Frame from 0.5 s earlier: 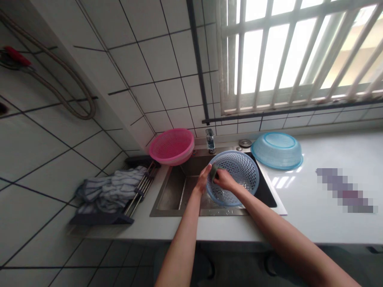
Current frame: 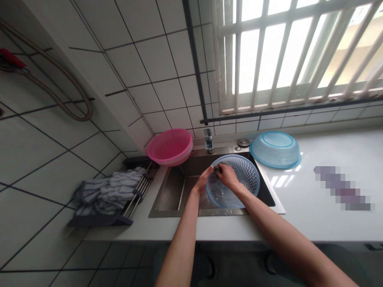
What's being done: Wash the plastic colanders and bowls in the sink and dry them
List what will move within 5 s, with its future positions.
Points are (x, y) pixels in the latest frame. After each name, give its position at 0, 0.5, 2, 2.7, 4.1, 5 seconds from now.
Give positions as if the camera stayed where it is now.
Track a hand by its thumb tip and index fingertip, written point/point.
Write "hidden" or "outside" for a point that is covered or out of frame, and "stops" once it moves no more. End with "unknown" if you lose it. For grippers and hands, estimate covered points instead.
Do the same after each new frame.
green scouring cloth: (217, 169) (211, 172) (214, 175) (211, 184) (220, 169) (218, 176)
left hand: (214, 168)/(219, 168) (207, 164)/(215, 163) (211, 167)/(211, 163) (207, 165)/(215, 166) (211, 166)/(216, 166) (212, 167)/(219, 167)
right hand: (218, 173)/(216, 172) (212, 175)/(210, 174) (213, 176)/(211, 177) (211, 184)/(209, 185) (222, 165)/(220, 167) (218, 168)/(217, 169)

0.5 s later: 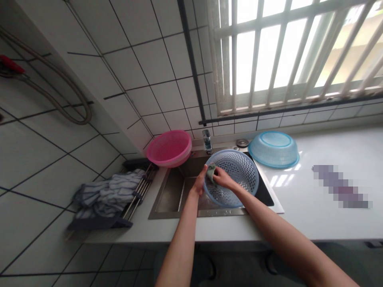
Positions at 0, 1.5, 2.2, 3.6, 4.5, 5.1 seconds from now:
green scouring cloth: (211, 173) (213, 176) (210, 185) (219, 169) (217, 176) (211, 181)
right hand: (212, 176)/(209, 175) (212, 177)/(211, 178) (210, 185)/(208, 185) (221, 165)/(219, 168) (217, 168)/(216, 170) (214, 179)/(213, 180)

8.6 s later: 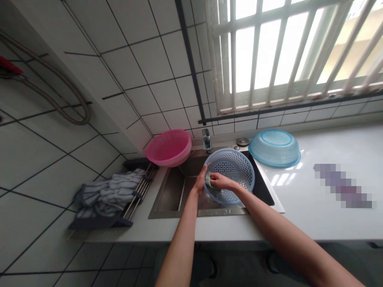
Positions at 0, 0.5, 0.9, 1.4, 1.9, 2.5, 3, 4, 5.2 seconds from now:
green scouring cloth: (209, 182) (224, 166) (214, 189) (211, 183) (208, 179) (208, 178) (214, 173) (216, 176) (215, 181)
right hand: (209, 180)/(209, 181) (226, 156)/(224, 162) (209, 188)/(213, 190) (208, 178)/(209, 180) (206, 179)/(206, 180) (207, 181)/(208, 182) (212, 167)/(212, 171) (215, 168)/(215, 171) (210, 173)/(211, 175)

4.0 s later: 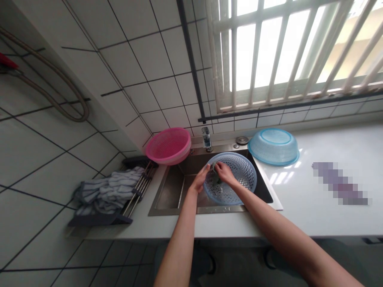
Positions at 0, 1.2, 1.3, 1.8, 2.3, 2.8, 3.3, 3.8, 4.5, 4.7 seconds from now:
green scouring cloth: (215, 174) (215, 179) (216, 178) (214, 177) (215, 172) (213, 178) (214, 171) (213, 172) (215, 175) (212, 183)
right hand: (215, 166)/(214, 170) (210, 172)/(210, 173) (212, 169)/(212, 170) (210, 171)/(211, 174) (213, 166)/(212, 168) (210, 172)/(211, 174) (214, 164)/(213, 166) (213, 167)/(212, 170) (214, 169)/(213, 172) (211, 177)/(212, 179)

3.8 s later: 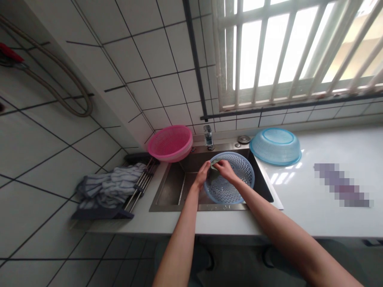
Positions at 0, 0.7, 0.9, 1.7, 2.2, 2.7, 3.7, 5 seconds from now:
green scouring cloth: (214, 171) (216, 173) (213, 181) (213, 175) (213, 175) (213, 187) (216, 182) (216, 171)
right hand: (214, 165)/(213, 168) (214, 167)/(214, 170) (211, 175)/(212, 177) (212, 169)/(213, 172) (212, 169)/(212, 171) (210, 180)/(211, 182) (213, 175)/(210, 175) (216, 165)/(216, 167)

